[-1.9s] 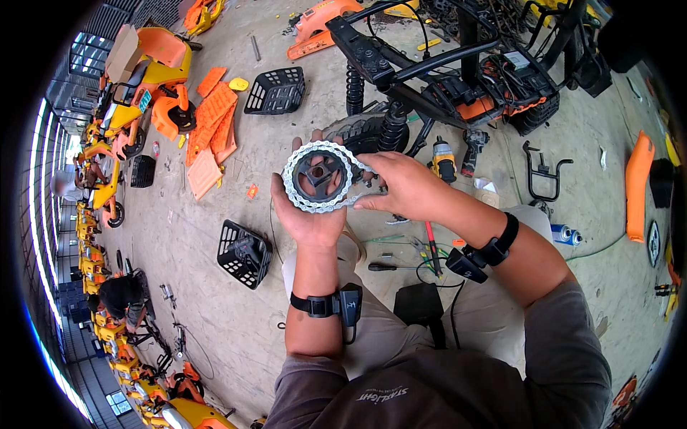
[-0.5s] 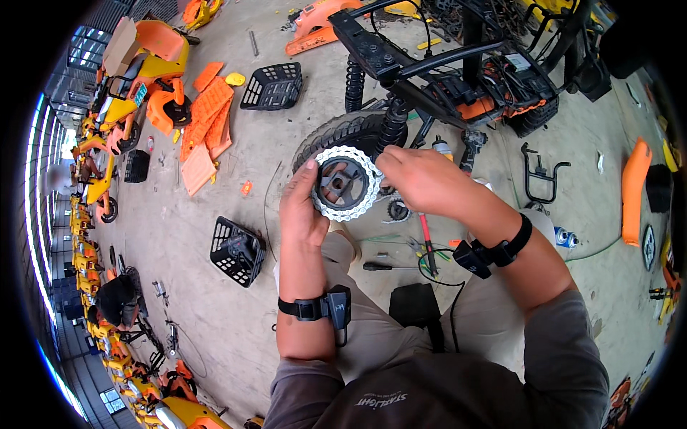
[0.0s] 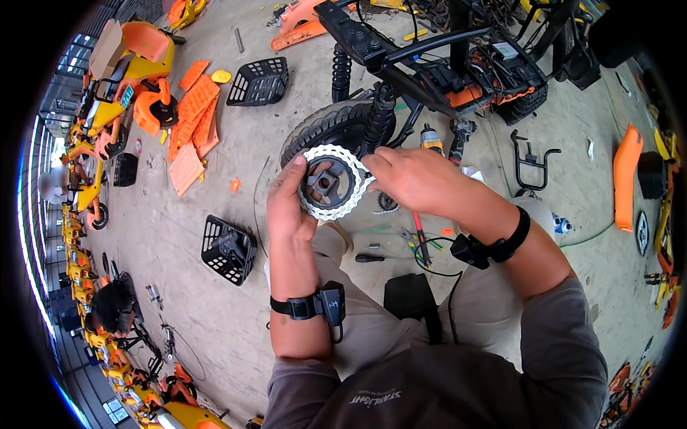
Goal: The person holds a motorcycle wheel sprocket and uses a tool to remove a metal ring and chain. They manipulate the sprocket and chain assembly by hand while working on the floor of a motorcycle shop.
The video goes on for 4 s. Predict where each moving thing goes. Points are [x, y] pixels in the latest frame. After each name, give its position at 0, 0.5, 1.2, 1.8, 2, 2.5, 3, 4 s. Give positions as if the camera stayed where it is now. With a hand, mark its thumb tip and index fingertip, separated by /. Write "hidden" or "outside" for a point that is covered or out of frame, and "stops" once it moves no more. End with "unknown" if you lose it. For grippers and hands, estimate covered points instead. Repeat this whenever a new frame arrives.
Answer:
black sprocket wrapped in silver chain: [330, 182] [331, 183] [336, 166] [344, 132] [342, 131] [342, 132] [344, 135] [334, 204]
left hand: [300, 159]/[315, 155] [301, 159]/[315, 153] [285, 156]/[311, 132] [314, 142]/[328, 144] [315, 140]/[325, 147] [310, 145]/[326, 147] [331, 162]/[336, 162] [333, 165]/[334, 179]
right hand: [378, 188]/[377, 168] [373, 193]/[381, 166] [385, 171]/[392, 155] [392, 139]/[392, 120] [389, 137]/[390, 119] [388, 135]/[393, 121] [389, 141]/[394, 128] [374, 189]/[363, 175]

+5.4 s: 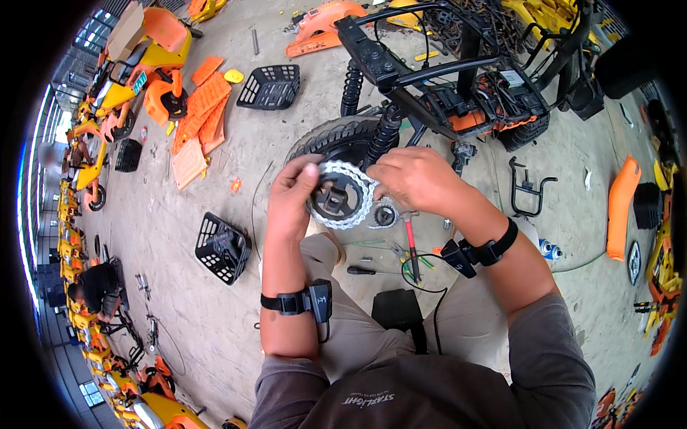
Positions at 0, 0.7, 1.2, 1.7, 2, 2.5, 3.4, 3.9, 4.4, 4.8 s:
black sprocket wrapped in silver chain: [338, 195] [332, 140] [330, 141] [329, 139] [332, 139] [335, 169] [353, 185] [350, 180] [350, 183] [349, 200]
left hand: [321, 168]/[325, 163] [338, 166]/[338, 155] [337, 166]/[335, 159] [338, 165]/[332, 155] [342, 166]/[336, 154] [283, 156]/[299, 146] [346, 149]/[346, 156] [355, 150]/[349, 155] [353, 150]/[349, 159] [356, 161]/[351, 175]
right hand: [380, 197]/[375, 177] [377, 160]/[380, 141] [374, 161]/[377, 141] [375, 160]/[378, 144] [379, 157]/[378, 141] [381, 168]/[379, 153] [390, 174]/[376, 159] [382, 167]/[368, 154] [381, 170]/[367, 158] [379, 182]/[371, 171]

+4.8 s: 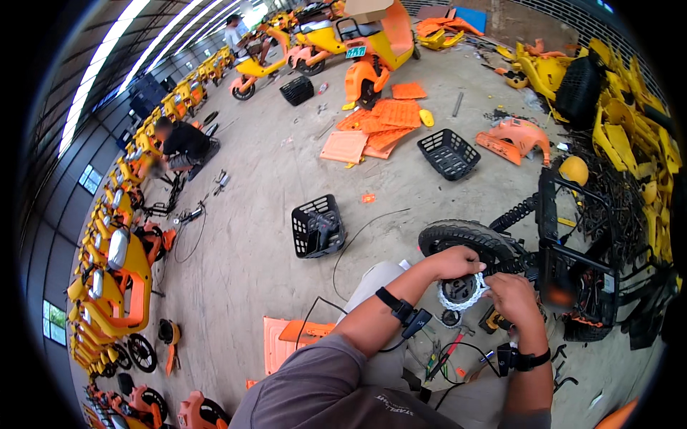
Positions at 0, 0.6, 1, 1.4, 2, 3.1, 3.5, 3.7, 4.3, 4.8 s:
black sprocket wrapped in silver chain: [459, 289] [469, 277] [473, 284] [472, 287] [465, 286] [485, 259] [479, 241] [468, 241] [458, 242] [448, 246]
left hand: [485, 268]/[472, 274] [478, 290]/[474, 271] [470, 288]/[474, 276] [468, 288]/[471, 277] [464, 287]/[461, 279] [462, 255]/[446, 239] [448, 218]/[483, 220] [444, 214]/[480, 209] [432, 212]/[469, 209] [423, 219]/[458, 215]
right hand: [488, 294]/[490, 283] [485, 289]/[493, 285] [489, 292]/[496, 289] [488, 297]/[493, 289] [481, 294]/[486, 288] [501, 280]/[508, 276] [497, 270]/[504, 261] [480, 272]/[489, 265] [477, 270]/[484, 261] [466, 276]/[472, 266]

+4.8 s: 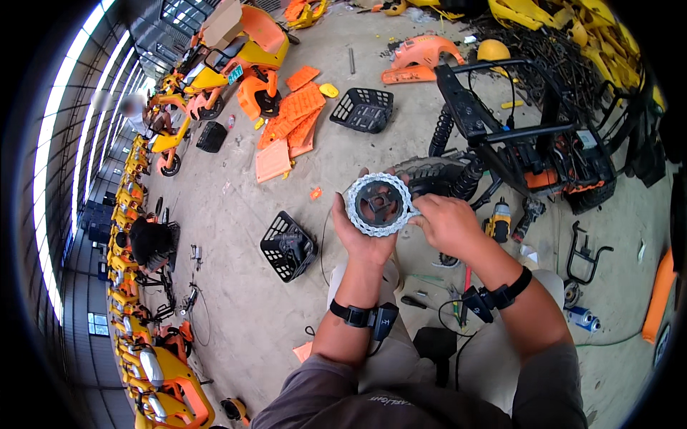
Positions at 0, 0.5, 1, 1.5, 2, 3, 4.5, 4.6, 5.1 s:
black sprocket wrapped in silver chain: [379, 204] [383, 206] [384, 210] [374, 216] [372, 212] [367, 206] [380, 208] [380, 211] [376, 218]
left hand: [337, 194]/[370, 169] [344, 193]/[371, 168] [344, 197]/[374, 172] [336, 203]/[362, 178] [334, 199]/[364, 172] [330, 196]/[351, 169] [351, 198]/[371, 168] [350, 203]/[371, 173] [346, 212]/[367, 179]
right hand: [419, 221]/[419, 207] [417, 225]/[419, 210] [421, 232]/[422, 212] [427, 248]/[428, 230] [436, 252]/[436, 233] [436, 244]/[435, 235] [429, 241]/[433, 232] [428, 245]/[430, 225] [424, 253]/[429, 244]

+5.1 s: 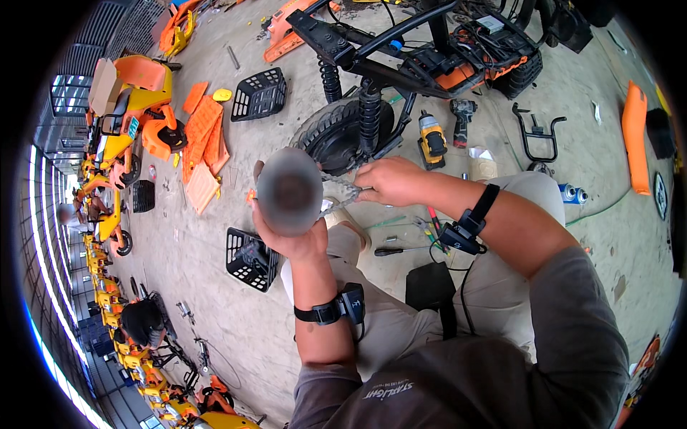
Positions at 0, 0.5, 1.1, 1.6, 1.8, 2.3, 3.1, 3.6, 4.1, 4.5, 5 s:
black sprocket wrapped in silver chain: [290, 192] [292, 194] [290, 196] [284, 180] [293, 171] [293, 167] [303, 178] [295, 174] [295, 157] [304, 162] [324, 153]
left hand: [250, 203]/[259, 160] [253, 204]/[266, 161] [249, 203]/[261, 163] [243, 184]/[258, 150] [251, 173]/[268, 138] [251, 167]/[268, 132] [260, 183]/[275, 145] [255, 179]/[271, 140] [251, 162]/[268, 124] [262, 165]/[283, 130] [283, 153]/[298, 123]
right hand: [360, 202]/[363, 190] [354, 210]/[357, 190] [353, 209]/[362, 194] [351, 199]/[361, 184] [346, 193]/[351, 172] [345, 192]/[360, 177] [348, 202]/[355, 185] [340, 191]/[343, 173] [340, 174]/[340, 156] [340, 192]/[335, 159] [354, 174]/[360, 162]

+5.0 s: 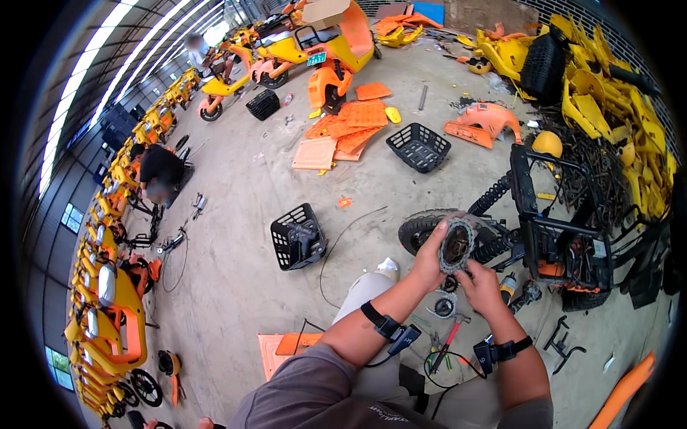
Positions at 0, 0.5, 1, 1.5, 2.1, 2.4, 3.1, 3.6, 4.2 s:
black sprocket wrapped in silver chain: [456, 245] [456, 246] [445, 236] [442, 235] [438, 244] [447, 241] [466, 229] [463, 239] [468, 247]
left hand: [442, 221]/[462, 212] [443, 223]/[460, 214] [426, 210]/[452, 202] [418, 211]/[447, 201] [414, 219]/[445, 211] [421, 214]/[450, 207] [456, 214]/[464, 209] [453, 226]/[460, 217] [439, 232]/[454, 233]
right hand: [456, 273]/[464, 269] [454, 275]/[455, 268] [453, 268]/[460, 262] [456, 266]/[463, 264] [444, 275]/[459, 274] [455, 273]/[470, 272] [479, 258]/[491, 258] [478, 269]/[489, 266] [482, 280]/[493, 276]

